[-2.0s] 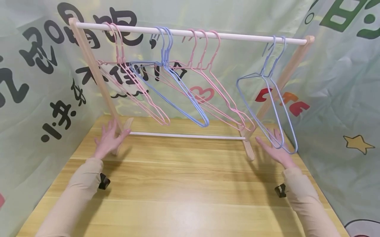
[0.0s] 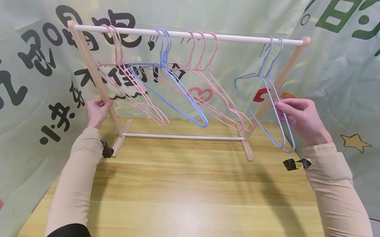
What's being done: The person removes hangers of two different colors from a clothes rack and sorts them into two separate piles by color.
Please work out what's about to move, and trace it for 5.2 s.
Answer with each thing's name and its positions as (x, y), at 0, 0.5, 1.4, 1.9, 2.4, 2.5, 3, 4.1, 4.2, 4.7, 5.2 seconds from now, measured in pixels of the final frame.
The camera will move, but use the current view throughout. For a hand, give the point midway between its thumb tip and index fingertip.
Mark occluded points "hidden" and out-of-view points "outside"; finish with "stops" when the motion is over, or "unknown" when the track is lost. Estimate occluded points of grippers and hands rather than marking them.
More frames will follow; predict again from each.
blue wire hanger: (270, 101) (272, 100) (272, 93) (274, 91) (277, 98) (277, 100) (283, 110) (307, 117) (303, 119) (286, 134) (276, 148)
right hand: (282, 105) (288, 108) (293, 106) (295, 106) (298, 115) (298, 117) (297, 131) (304, 144) (305, 145) (300, 156) (294, 164)

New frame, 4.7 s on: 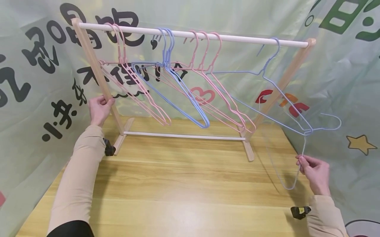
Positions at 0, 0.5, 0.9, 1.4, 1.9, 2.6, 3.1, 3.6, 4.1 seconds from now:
blue wire hanger: (288, 135) (278, 149) (275, 155) (272, 162) stops
right hand: (302, 157) (296, 166) (291, 170) (296, 159) (316, 122) (295, 127) (302, 125) (303, 124) (299, 123)

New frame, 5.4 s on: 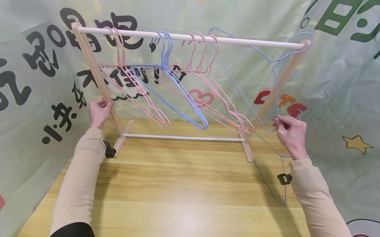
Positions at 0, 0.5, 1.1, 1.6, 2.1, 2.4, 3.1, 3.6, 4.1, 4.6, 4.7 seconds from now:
blue wire hanger: (259, 74) (261, 77) (276, 94) (298, 110) (308, 119) (308, 124) (284, 144) (276, 156) (273, 160) stops
right hand: (279, 118) (279, 122) (287, 142) (294, 157) (299, 164) (301, 169) (296, 181) (293, 190) (292, 188) (274, 151) (267, 141)

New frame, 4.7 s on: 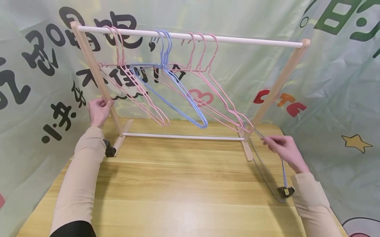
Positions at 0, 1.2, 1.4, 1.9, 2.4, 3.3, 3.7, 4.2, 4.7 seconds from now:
pink wire hanger: (213, 93) (208, 94) (208, 94) (207, 93) (208, 93) (211, 89) (212, 95) (212, 110) (209, 129)
right hand: (267, 140) (238, 117) (236, 115) (237, 117) (239, 117) (241, 114) (243, 118) (244, 133) (239, 148)

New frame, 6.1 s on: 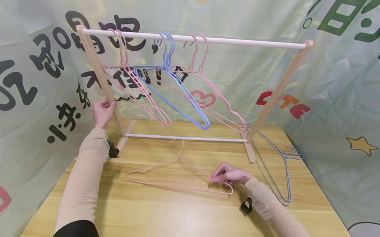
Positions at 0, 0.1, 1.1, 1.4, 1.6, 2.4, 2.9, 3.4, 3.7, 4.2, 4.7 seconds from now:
right hand: (216, 183) (215, 183) (220, 158) (237, 127) (240, 114) (236, 116) (238, 117) (239, 119) (240, 118) (244, 119) (249, 115)

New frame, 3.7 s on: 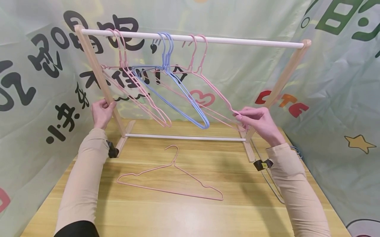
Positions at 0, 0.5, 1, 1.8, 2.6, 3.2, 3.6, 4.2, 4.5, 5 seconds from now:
pink wire hanger: (204, 93) (206, 92) (208, 91) (209, 90) (210, 88) (213, 91) (216, 101) (208, 127) (199, 149) (183, 169)
right hand: (239, 117) (243, 118) (248, 114) (250, 112) (253, 112) (255, 116) (258, 126) (250, 146) (243, 158) (227, 172)

